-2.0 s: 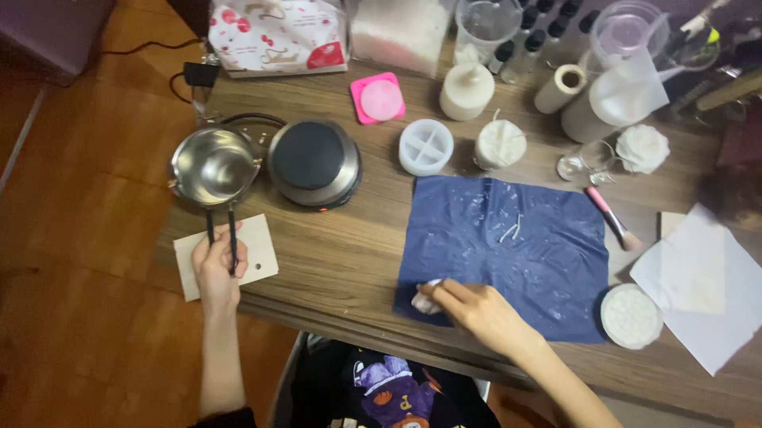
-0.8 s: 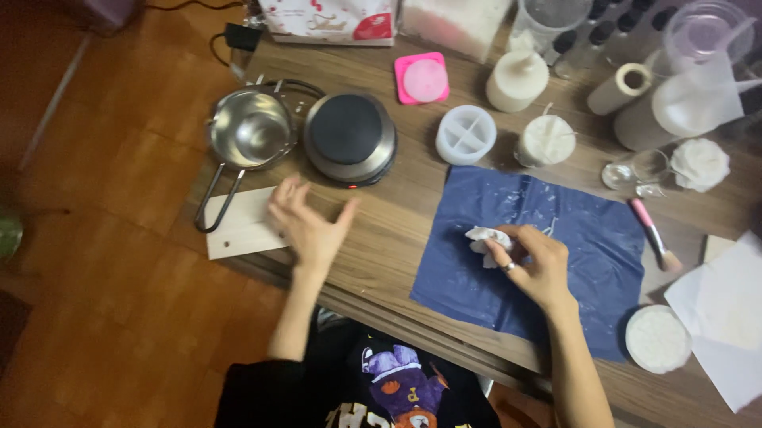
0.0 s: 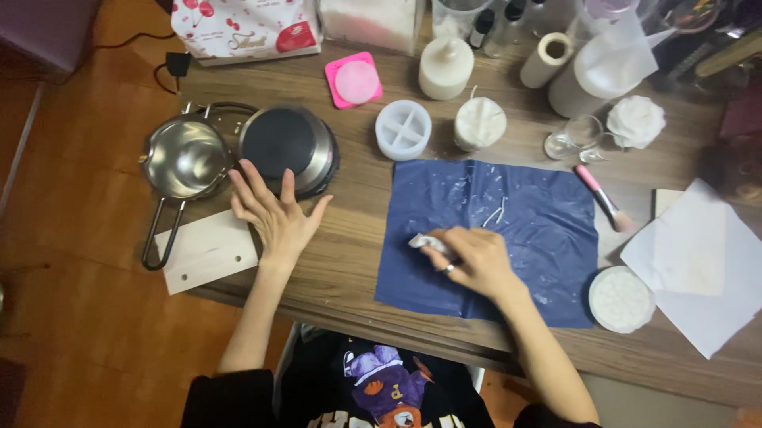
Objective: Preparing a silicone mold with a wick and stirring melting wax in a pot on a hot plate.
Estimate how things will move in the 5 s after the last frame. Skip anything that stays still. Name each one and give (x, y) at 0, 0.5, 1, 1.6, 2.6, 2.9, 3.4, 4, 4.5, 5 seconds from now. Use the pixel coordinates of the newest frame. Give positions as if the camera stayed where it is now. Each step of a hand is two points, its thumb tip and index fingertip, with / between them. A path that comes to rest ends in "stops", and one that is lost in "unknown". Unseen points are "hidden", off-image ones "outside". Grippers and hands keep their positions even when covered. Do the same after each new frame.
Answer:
crumpled white tissue: (429, 245) (414, 244) (417, 253) (487, 235) (453, 232) (449, 235) hidden hidden (488, 231) (479, 214)
round translucent silicone mold: (402, 128) (402, 128) (402, 121) (411, 197) (426, 208) (425, 210) (427, 213) (425, 212) (419, 206) (436, 200)
left hand: (323, 192)/(289, 167) (391, 215)/(391, 185) (417, 143)/(394, 82) (388, 156)/(435, 160) (415, 183)/(439, 197) (416, 182)/(439, 199) (418, 183)/(446, 198) (420, 185)/(449, 191) (404, 165)/(442, 178) (432, 207)/(425, 168)
right hand: (427, 251)/(429, 238) (424, 247)/(422, 221) (412, 257)/(413, 248) (452, 227)/(471, 224) (418, 227)/(438, 198) (425, 225)/(437, 207) (437, 224)/(434, 216) (426, 226)/(434, 208) (459, 209)/(467, 213) (448, 200)/(452, 190)

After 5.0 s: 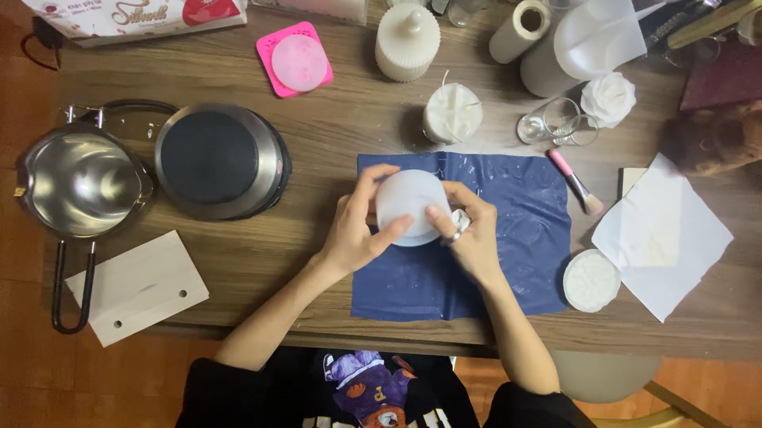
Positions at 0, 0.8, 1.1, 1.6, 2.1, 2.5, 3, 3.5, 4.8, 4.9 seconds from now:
crumpled white tissue: (460, 220) hidden hidden hidden hidden hidden hidden hidden (463, 217) (471, 208)
round translucent silicone mold: (412, 208) (407, 216) (416, 214) (408, 223) (414, 238) (418, 239) (416, 251) (419, 212) (374, 206) (361, 225)
left hand: (410, 220)/(397, 172) (401, 209)/(398, 186) (433, 255)/(416, 167) (421, 266)/(409, 186) (417, 290)/(403, 214) (421, 291)/(410, 201) (425, 288)/(400, 240) (413, 222)/(419, 181) (382, 203)/(375, 173) (374, 208)/(371, 195)
right hand: (425, 208)/(427, 192) (429, 206)/(418, 212) (436, 201)/(430, 161) (398, 264)/(420, 188) (407, 275)/(418, 210) (407, 283)/(418, 203) (410, 275)/(410, 224) (399, 252)/(439, 175) (432, 206)/(439, 204) (449, 187)/(452, 205)

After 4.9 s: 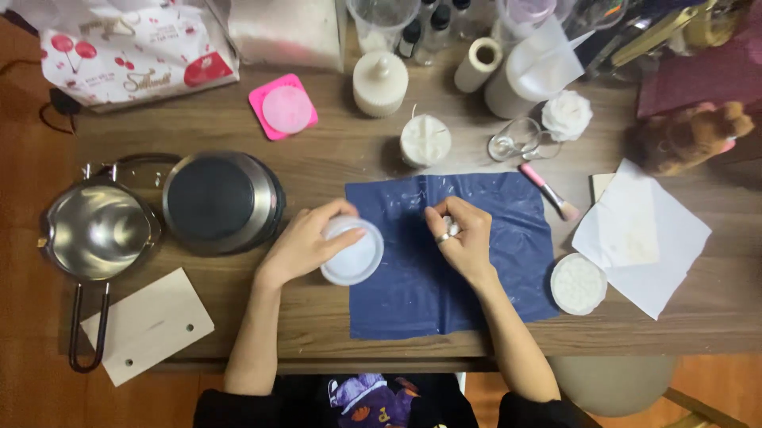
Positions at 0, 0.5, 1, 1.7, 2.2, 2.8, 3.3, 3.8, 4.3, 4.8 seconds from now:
crumpled white tissue: (450, 225) hidden hidden (432, 263) (453, 254) (426, 259) (422, 258) (430, 257) (430, 251) (438, 241)
round translucent silicone mold: (351, 250) (338, 259) stops
small white wax wedge with wick: (414, 146) (414, 146) (413, 158) (384, 244) (392, 245) (395, 230) (401, 240) (370, 224) (399, 246) (397, 223)
left hand: (360, 232)/(357, 221) (362, 230)/(353, 233) (353, 213)/(350, 235) (401, 265)/(394, 233) (403, 273)/(397, 228) (384, 242)/(391, 203) (400, 256)/(395, 215) (355, 224)/(372, 198) (379, 230)/(370, 256) (395, 240)/(389, 208)
right hand: (427, 208)/(433, 224) (447, 182)/(453, 180) (428, 163)/(430, 164) (400, 245)/(400, 249) (417, 242)/(419, 244) (396, 252)/(401, 253) (392, 255)/(404, 253) (398, 242)/(409, 263) (391, 261)/(397, 228) (401, 235)/(403, 210)

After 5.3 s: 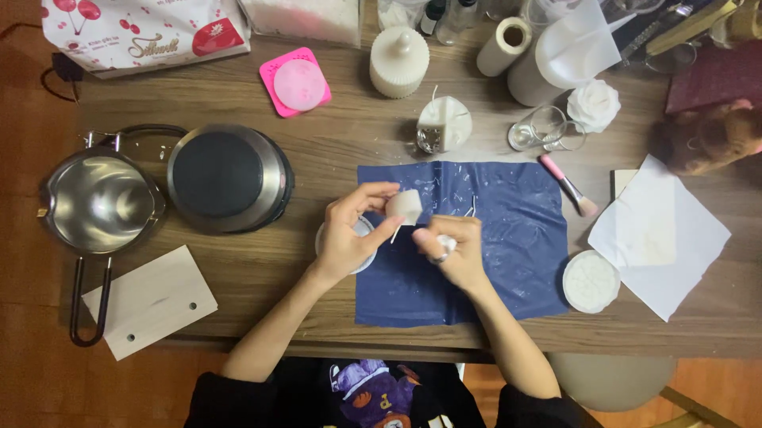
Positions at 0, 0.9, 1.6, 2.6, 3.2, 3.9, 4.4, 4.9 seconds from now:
crumpled white tissue: (446, 244) hidden (511, 211) hidden hidden hidden hidden hidden
small white wax wedge with wick: (404, 207) (405, 217) (375, 213) (373, 221) (371, 221) (371, 220) (363, 213) (344, 208)
bent white wick pieces: (472, 208) (472, 208) (472, 208) (478, 213) (471, 157) (464, 155) stops
left hand: (401, 217)/(397, 187) (421, 240)/(417, 179) (392, 216)/(396, 207) (398, 218)/(396, 219) (395, 217)/(393, 218) (392, 217)/(392, 210) (386, 212)/(383, 185) (368, 200)/(363, 176)
right hand: (414, 230)/(424, 255) (410, 234)/(410, 243) (480, 211)/(492, 211) (475, 215)/(493, 206) (482, 168)/(475, 159) (467, 211)/(459, 200) (460, 203)/(441, 187) (452, 203)/(431, 189)

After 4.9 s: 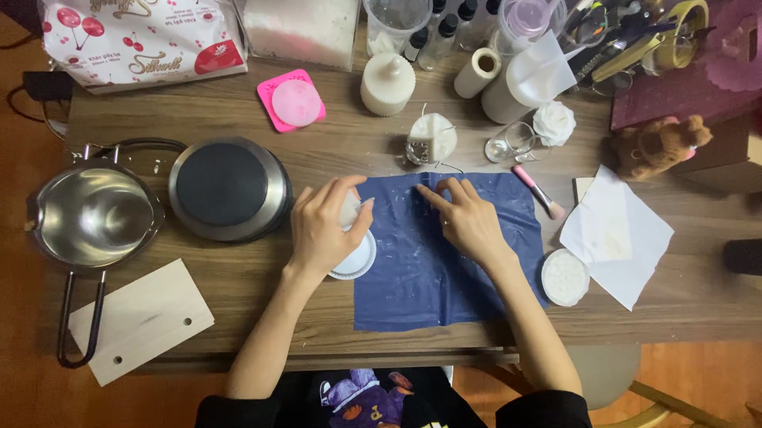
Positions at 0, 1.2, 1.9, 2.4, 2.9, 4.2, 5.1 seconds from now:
steel melting pot with black handle: (96, 215) (96, 215) (96, 215) (96, 215) (96, 215) (96, 215) (334, 318)
small white wax wedge with wick: (349, 210) (348, 218) (349, 218) (355, 218) (362, 218) (160, 338) hidden
left hand: (371, 203)/(367, 180) (372, 209)/(369, 188) (372, 210)/(369, 188) (377, 211)/(376, 188) (381, 211)/(380, 187) (151, 331)/(178, 302) outside/(345, 426)
right hand: (441, 207)/(423, 195) (411, 207)/(393, 190) (430, 227)/(414, 215) (461, 217)/(448, 198) (476, 237)/(467, 199) (440, 220)/(443, 210) (454, 209)/(455, 210)

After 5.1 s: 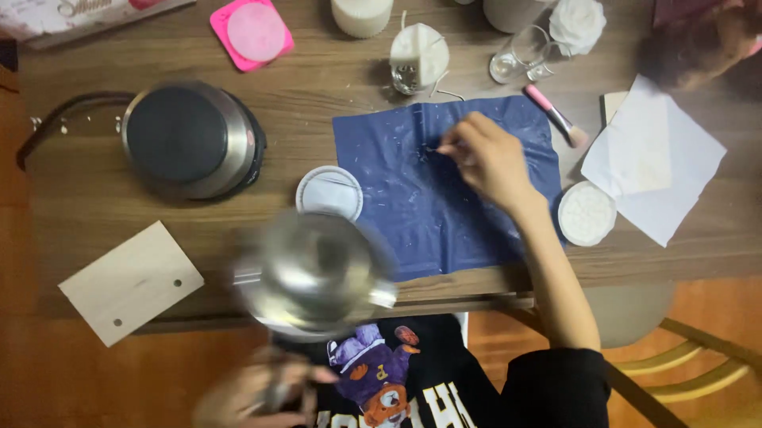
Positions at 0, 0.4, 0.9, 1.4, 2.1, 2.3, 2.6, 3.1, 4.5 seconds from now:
steel melting pot with black handle: (314, 273) (420, 257) (414, 254) stops
round translucent silicone mold: (330, 195) (330, 195) (330, 195) (330, 195) (330, 195) (330, 195) (332, 198) (346, 123) (304, 129)
small white wax wedge with wick: hidden hidden (356, 347) (292, 336) (303, 230) (303, 235) hidden hidden (301, 239)
left hand: (305, 421)/(332, 380) (389, 372)/(395, 360) (375, 369)/(397, 343) (323, 359)/(340, 313) (331, 223)/(317, 172) (337, 240)/(321, 169) (336, 237)/(351, 165) (351, 167)/(354, 85) (331, 225)/(326, 243)
right hand: (447, 143)/(448, 145) (460, 260)/(435, 260) (441, 156)/(443, 145) (441, 155)/(443, 151) (455, 166)/(461, 156) (430, 165)/(437, 143) (419, 159)/(431, 154) (436, 213)/(443, 213) (431, 244)/(442, 244)

